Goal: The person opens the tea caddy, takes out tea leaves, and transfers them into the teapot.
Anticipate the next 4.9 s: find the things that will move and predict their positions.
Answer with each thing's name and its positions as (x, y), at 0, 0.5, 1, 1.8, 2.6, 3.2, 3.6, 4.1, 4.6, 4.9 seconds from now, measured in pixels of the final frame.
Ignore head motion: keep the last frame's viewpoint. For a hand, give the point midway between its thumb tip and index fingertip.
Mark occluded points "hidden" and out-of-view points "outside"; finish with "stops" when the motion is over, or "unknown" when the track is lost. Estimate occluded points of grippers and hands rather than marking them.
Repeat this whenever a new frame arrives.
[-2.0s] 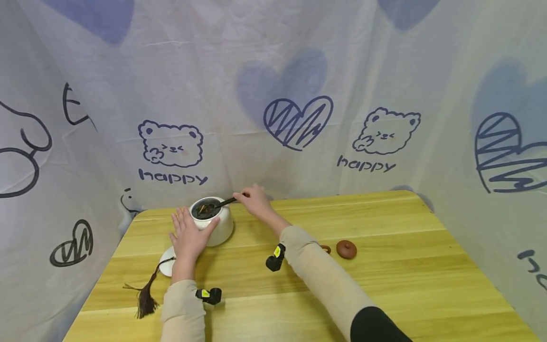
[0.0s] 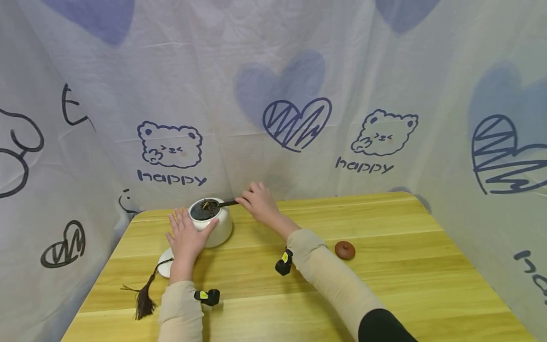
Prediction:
dark wooden tea scoop: (228, 203) (227, 200) (236, 196) (268, 198) (306, 214) (329, 231) (333, 241) (332, 245) stops
clump of dried tea leaves: (208, 205) (207, 202) (214, 197) (245, 199) (281, 211) (305, 226) (308, 239) (308, 244) stops
right hand: (240, 200) (240, 197) (249, 195) (281, 198) (320, 215) (341, 231) (345, 242) (343, 244) (340, 243) (336, 241)

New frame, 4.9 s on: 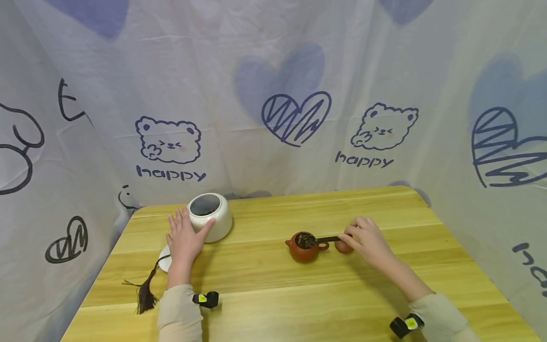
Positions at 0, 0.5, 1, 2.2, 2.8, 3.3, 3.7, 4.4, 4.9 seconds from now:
dark wooden tea scoop: (327, 239) (325, 237) (324, 236) (330, 234) (314, 219) (290, 204) (272, 196) (238, 194) (223, 199)
right hand: (336, 235) (330, 233) (330, 232) (336, 231) (322, 216) (298, 201) (279, 195) (247, 191) (231, 195)

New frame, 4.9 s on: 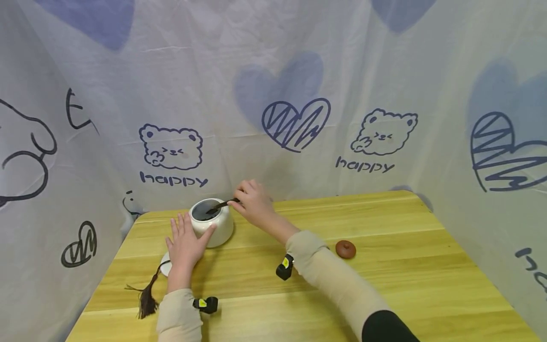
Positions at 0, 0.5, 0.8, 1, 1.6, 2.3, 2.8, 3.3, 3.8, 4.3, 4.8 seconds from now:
dark wooden tea scoop: (224, 204) (220, 208) (218, 210) (217, 211) (218, 210) (215, 211) (218, 210) (219, 208) (222, 207) (222, 205) (217, 211)
right hand: (232, 200) (227, 202) (224, 203) (222, 204) (221, 207) (217, 207) (223, 203) (228, 200) (235, 197) (231, 198) (219, 206)

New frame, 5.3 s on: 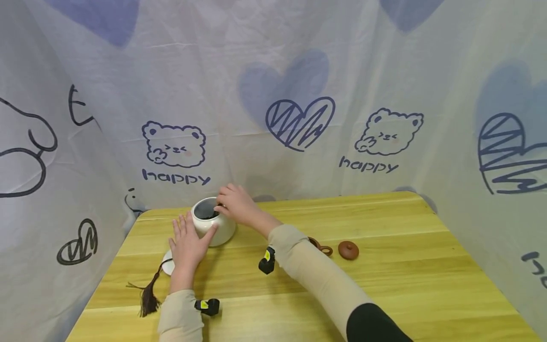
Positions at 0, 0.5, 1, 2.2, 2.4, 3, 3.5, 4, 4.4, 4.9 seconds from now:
dark wooden tea scoop: (216, 211) (222, 207) (224, 205) (227, 202) (229, 201) (232, 202) (233, 202) (234, 199) (238, 198) (255, 200)
clump of dried tea leaves: hidden hidden hidden (209, 211) (210, 209) (212, 206) (214, 205) (215, 202) (218, 200) (235, 201)
right hand: (219, 205) (229, 199) (235, 198) (239, 195) (242, 194) (245, 196) (246, 197) (247, 195) (252, 195) (271, 197)

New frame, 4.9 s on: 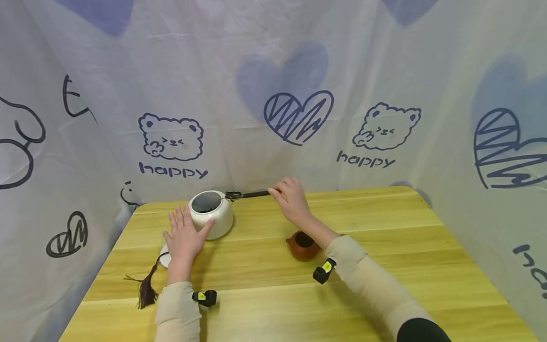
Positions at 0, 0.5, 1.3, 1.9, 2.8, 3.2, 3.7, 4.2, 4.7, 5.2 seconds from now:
dark wooden tea scoop: (253, 195) (272, 196) (312, 205) (330, 223) (333, 236) (331, 238) (330, 237) (330, 240) (335, 236) (346, 227)
clump of dried tea leaves: (232, 196) (250, 197) (287, 202) (306, 219) (308, 233) (307, 237) (305, 241) stops
right hand: (269, 192) (288, 195) (328, 206) (345, 223) (344, 235) (343, 237) (342, 239) (342, 238) (347, 236) (360, 232)

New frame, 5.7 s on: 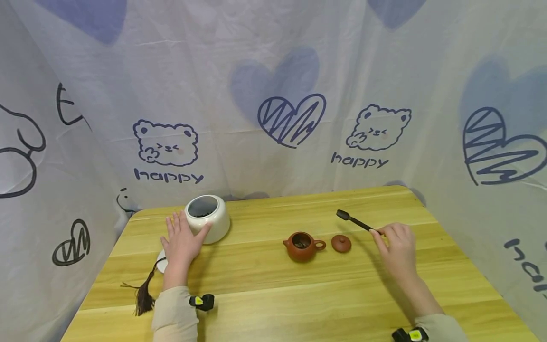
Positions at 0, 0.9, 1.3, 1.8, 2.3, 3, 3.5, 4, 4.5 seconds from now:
dark wooden tea scoop: (359, 223) (376, 224) (377, 224) (373, 225) stops
right hand: (367, 230) (378, 228) (379, 228) (377, 236) (376, 241) (377, 227) (382, 215) (378, 205) (356, 207)

